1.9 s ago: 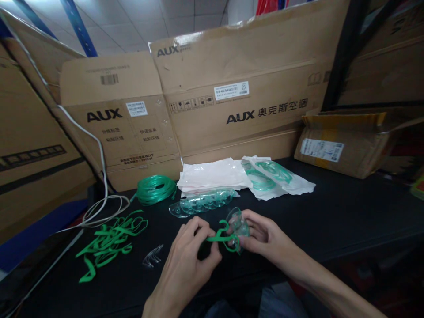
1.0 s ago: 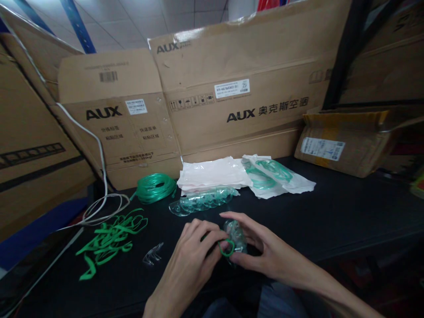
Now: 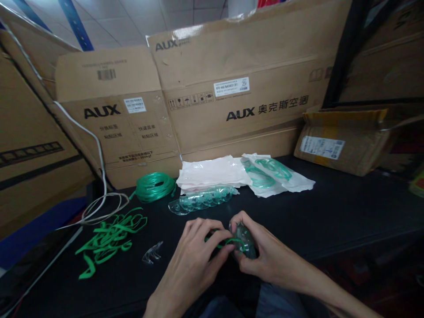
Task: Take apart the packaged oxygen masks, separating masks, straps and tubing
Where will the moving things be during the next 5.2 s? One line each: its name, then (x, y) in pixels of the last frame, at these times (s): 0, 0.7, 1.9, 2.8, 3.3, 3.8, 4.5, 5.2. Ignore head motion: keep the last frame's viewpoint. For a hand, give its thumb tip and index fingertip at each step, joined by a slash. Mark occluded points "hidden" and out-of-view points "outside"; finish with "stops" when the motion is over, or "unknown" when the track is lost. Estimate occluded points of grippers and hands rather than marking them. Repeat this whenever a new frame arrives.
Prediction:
clear green oxygen mask: (245, 241) (246, 235) (247, 239) (248, 233) (248, 235) (246, 237) (235, 227) (231, 228)
green elastic strap: (225, 241) (211, 229) (213, 258) (177, 239) (100, 231) (107, 236) hidden hidden
left hand: (227, 244)/(234, 238) (203, 223)/(204, 229) (224, 249)/(224, 259) (185, 202)/(183, 213) (111, 214)/(104, 220) (110, 213)/(117, 208) (233, 239)/(236, 232) (229, 233)/(235, 237)
right hand: (244, 258)/(234, 238) (244, 249)/(240, 229) (242, 250)/(236, 236) (240, 239)/(237, 228) (241, 241)/(235, 229) (238, 244)/(230, 225) (238, 220)/(230, 203) (236, 234)/(223, 224)

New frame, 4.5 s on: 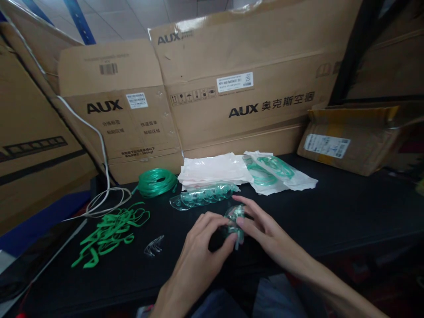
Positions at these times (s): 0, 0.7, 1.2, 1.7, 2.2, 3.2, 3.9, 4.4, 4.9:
clear green oxygen mask: (235, 223) (230, 224) (229, 225) (229, 226) (230, 223) (232, 225) (233, 229) (233, 230) (237, 232)
metal nose clip: (233, 231) (231, 227) (227, 230) (226, 233) (223, 228) (227, 229) (225, 230) (224, 230) (228, 232)
left hand: (233, 235)/(236, 228) (228, 229)/(234, 233) (223, 229)/(230, 238) (222, 226)/(225, 242) (226, 227)/(230, 232) (227, 226)/(231, 229) (227, 229)/(233, 230) (228, 229)/(233, 229) (230, 232)/(237, 230)
right hand: (238, 216)/(230, 199) (236, 229)/(223, 220) (231, 233)/(223, 214) (233, 228)/(222, 219) (229, 229)/(223, 213) (230, 229)/(224, 215) (231, 228)/(223, 220) (231, 229)/(223, 220) (234, 236)/(226, 221)

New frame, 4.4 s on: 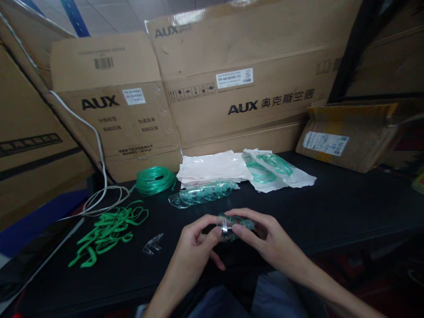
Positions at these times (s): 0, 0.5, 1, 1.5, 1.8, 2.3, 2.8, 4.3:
clear green oxygen mask: (234, 227) (237, 229) (239, 229) (241, 228) (243, 228) (243, 229) (242, 229) (231, 229)
metal nose clip: (225, 228) (228, 229) (230, 226) (231, 225) (232, 221) (232, 223) (231, 223) (218, 228)
left hand: (228, 226)/(234, 227) (230, 229)/(238, 228) (229, 228)/(226, 221) (226, 224)/(218, 222) (229, 228)/(232, 230) (230, 229)/(234, 230) (230, 228)/(234, 232) (222, 239)/(224, 220)
right hand: (231, 227)/(223, 218) (235, 233)/(226, 218) (234, 229)/(222, 219) (234, 227)/(224, 219) (235, 224)/(226, 216) (235, 225)/(224, 218) (237, 226)/(222, 222) (231, 238)/(225, 225)

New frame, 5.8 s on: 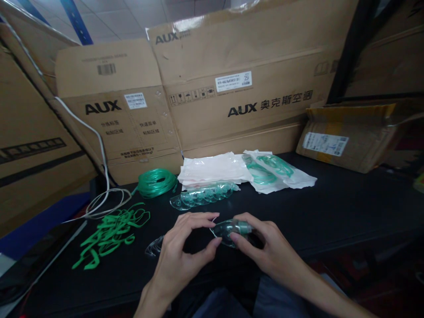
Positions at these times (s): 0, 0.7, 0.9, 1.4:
left hand: (215, 237)/(215, 229) (218, 238)/(214, 216) (217, 237)/(218, 222) (183, 253)/(186, 242)

